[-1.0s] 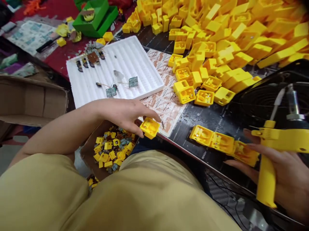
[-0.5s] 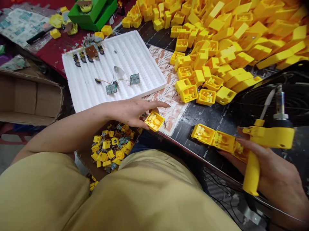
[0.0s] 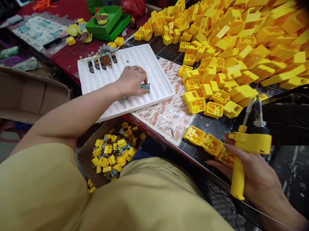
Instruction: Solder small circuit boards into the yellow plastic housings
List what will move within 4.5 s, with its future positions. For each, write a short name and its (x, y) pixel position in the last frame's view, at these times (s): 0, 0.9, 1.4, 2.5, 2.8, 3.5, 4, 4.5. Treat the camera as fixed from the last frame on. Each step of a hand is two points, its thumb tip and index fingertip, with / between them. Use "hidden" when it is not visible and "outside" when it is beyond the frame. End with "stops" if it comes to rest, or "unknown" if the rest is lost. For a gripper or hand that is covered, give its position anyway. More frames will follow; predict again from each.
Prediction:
yellow soldering gun: (245, 146) (284, 145) hidden hidden hidden (246, 174) (243, 170) (263, 177)
small wired circuit board: (145, 87) (226, 141) (212, 142) hidden hidden hidden hidden hidden
left hand: (147, 90)/(145, 83) (205, 138)/(207, 130) (221, 129)/(224, 135) (188, 128)/(187, 129) (189, 129)/(187, 130) (186, 131)/(184, 132) stops
right hand: (214, 157)/(225, 145) (230, 150)/(262, 145) unknown

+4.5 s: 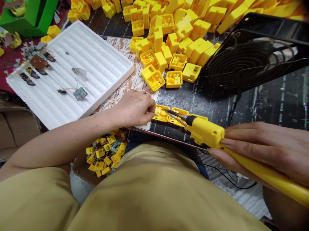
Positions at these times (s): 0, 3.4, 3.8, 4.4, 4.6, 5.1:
yellow soldering gun: (212, 137) hidden (233, 142) (217, 140) (237, 143) (244, 137)
left hand: (149, 112)/(148, 115) (162, 103)/(161, 104) (168, 110)/(167, 111) (169, 111)/(168, 112) (169, 110)/(167, 112) (163, 82)/(163, 84)

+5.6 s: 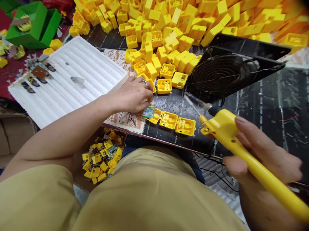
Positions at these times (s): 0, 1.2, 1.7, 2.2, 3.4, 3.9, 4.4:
yellow soldering gun: (226, 130) (192, 103) (210, 113) (226, 151) hidden hidden (207, 116)
yellow plastic housing: (168, 120) (168, 120) (172, 119) (172, 119) (172, 119) (172, 119) (102, 137)
small wired circuit board: (148, 112) (152, 125) hidden hidden hidden (152, 121) hidden
left hand: (147, 103)/(148, 105) (159, 114)/(161, 114) (164, 116)/(162, 118) (161, 117)/(161, 117) (162, 117)/(161, 119) (166, 113)/(166, 105) (118, 128)/(124, 107)
right hand: (219, 152)/(237, 119) (164, 125)/(172, 108) (181, 128)/(187, 122) (224, 161)/(239, 139) unknown

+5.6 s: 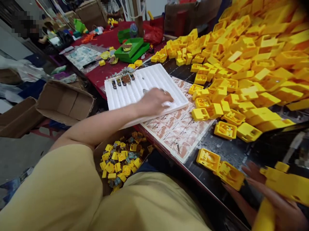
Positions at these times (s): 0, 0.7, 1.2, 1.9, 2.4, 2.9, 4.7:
yellow soldering gun: hidden (239, 160) (269, 171) (263, 169) (279, 195) outside (283, 220)
yellow plastic housing: hidden (220, 167) (240, 178) (236, 177) (232, 176) stops
small wired circuit board: (126, 79) (172, 87) (185, 142) (181, 141) hidden hidden hidden
left hand: (168, 106)/(171, 101) (177, 82)/(176, 79) (185, 137)/(195, 138) (195, 135)/(191, 133) (199, 151)/(199, 152) (202, 151)/(200, 150) (207, 147)/(204, 147)

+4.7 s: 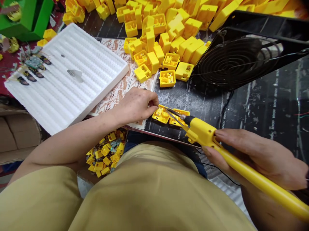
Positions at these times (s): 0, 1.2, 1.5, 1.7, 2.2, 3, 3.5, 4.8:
yellow soldering gun: (204, 135) hidden hidden hidden hidden (254, 106) (246, 109) hidden
small wired circuit board: (34, 62) (34, 62) (34, 63) (34, 64) (122, 68) (194, 130) (184, 130) hidden
left hand: (154, 107)/(154, 107) (154, 107)/(157, 105) (51, 64)/(53, 65) (25, 54)/(25, 62) (105, 60)/(118, 62) (166, 120)/(178, 107) (186, 115)/(181, 113) (167, 116)/(167, 118)

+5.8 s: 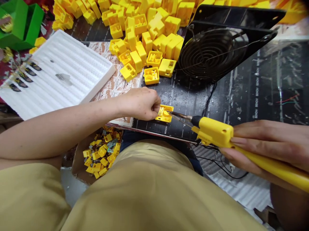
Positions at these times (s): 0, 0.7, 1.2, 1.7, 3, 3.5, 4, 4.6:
yellow soldering gun: (217, 135) (219, 129) (203, 129) (216, 130) (247, 131) (250, 120) (256, 105) (229, 104)
yellow plastic housing: (152, 76) (152, 76) (152, 76) (152, 76) (152, 76) (153, 77) (159, 89) (165, 105)
left hand: (153, 114)/(153, 115) (155, 109)/(153, 111) (155, 109)/(154, 112) (154, 110)/(153, 112) (154, 125)/(164, 111) (160, 83)/(163, 66) (152, 101)/(157, 92) (157, 104)/(175, 85)
right hand: (229, 151)/(241, 136) (224, 138)/(227, 120) (205, 142)/(210, 141) (224, 153)/(233, 138) (243, 143)/(272, 123) unknown

